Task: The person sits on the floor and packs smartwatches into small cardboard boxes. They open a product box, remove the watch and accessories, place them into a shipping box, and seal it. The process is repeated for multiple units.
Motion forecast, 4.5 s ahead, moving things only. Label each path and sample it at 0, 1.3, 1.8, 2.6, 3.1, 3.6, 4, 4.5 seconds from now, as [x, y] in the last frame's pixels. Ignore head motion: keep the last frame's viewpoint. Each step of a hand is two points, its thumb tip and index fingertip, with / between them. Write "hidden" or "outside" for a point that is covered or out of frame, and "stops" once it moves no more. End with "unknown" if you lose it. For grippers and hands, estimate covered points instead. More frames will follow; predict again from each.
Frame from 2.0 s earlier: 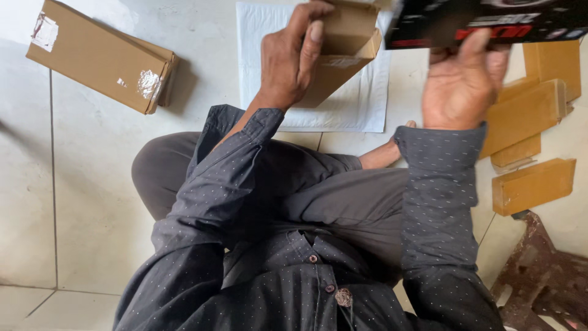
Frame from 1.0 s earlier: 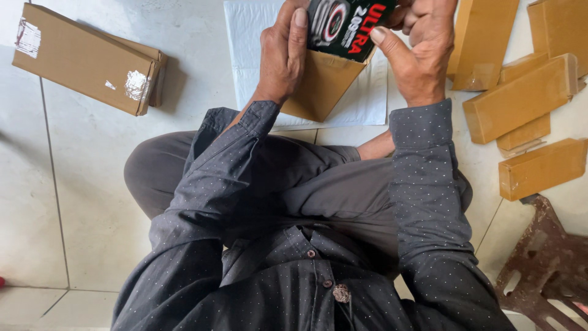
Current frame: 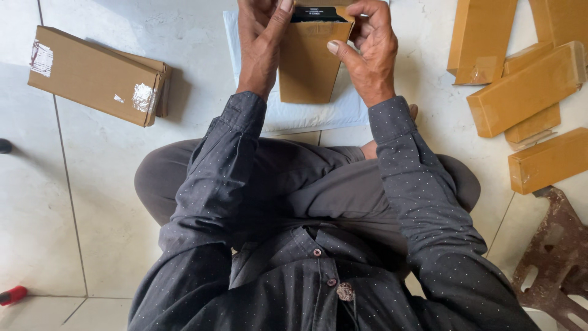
brown cardboard shipping box: [311, 57] [319, 94] [317, 99] [319, 104] [319, 48] [317, 40] [314, 44] [290, 58]
left hand: [288, 2]/outside [310, 34]/[315, 28] [306, 47]/[316, 35] [336, 53]/[331, 42] outside outside outside [310, 1]/outside
right hand: [329, 46]/[351, 15] [363, 32]/[355, 38] [349, 46]/[357, 51] [353, 31]/[350, 41] unknown

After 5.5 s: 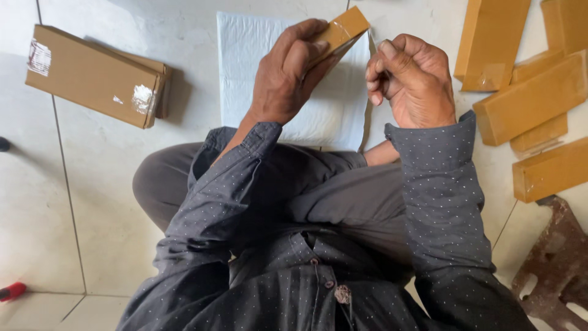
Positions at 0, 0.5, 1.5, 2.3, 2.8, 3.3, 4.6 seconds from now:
brown cardboard shipping box: [331, 44] [337, 48] [342, 52] [321, 48] [330, 45] [327, 51] [363, 51]
strip of clear tape: [354, 31] [348, 37] [341, 45] hidden hidden hidden hidden
left hand: [334, 59]/[317, 45] [340, 64]/[320, 50] [323, 85]/[351, 40] [309, 36]/[304, 6] [281, 10]/outside outside/[255, 1] [295, 42]/outside
right hand: [387, 46]/[386, 68] [344, 54]/[351, 71] [327, 73]/[345, 80] [336, 61]/[360, 50] [385, 34]/[394, 20] [380, 41]/[379, 38] [459, 27]/[434, 18]

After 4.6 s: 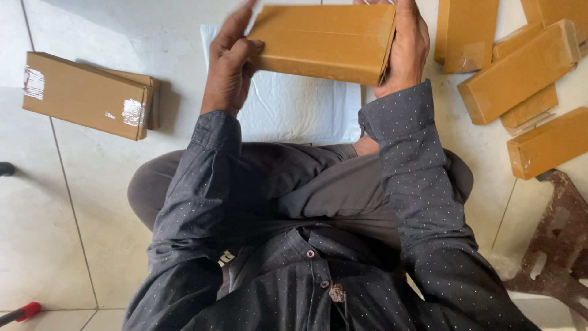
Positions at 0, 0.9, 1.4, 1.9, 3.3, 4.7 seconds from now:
brown cardboard shipping box: [322, 42] [287, 41] [285, 91] [295, 58] [293, 52] [295, 30]
strip of clear tape: hidden hidden hidden hidden outside [294, 44]
left hand: [255, 42]/[245, 0] [228, 23]/[218, 2] [286, 47]/[278, 26] [293, 2]/outside [296, 5]/outside [297, 47]/[268, 7]
right hand: [407, 6]/[384, 1] [347, 21]/outside [307, 31]/[315, 22] outside outside [304, 36]/outside

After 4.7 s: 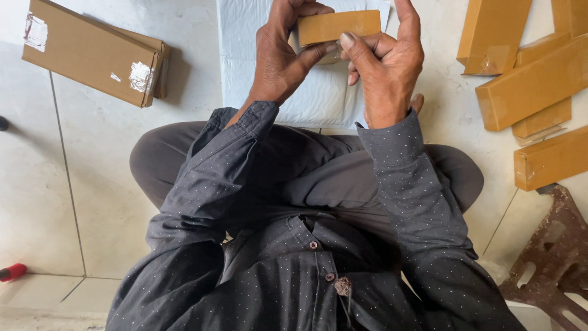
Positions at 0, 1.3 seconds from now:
left hand: [336, 47]/[315, 1] [318, 73]/[341, 25]
right hand: [347, 38]/outside [341, 58]/[386, 4]

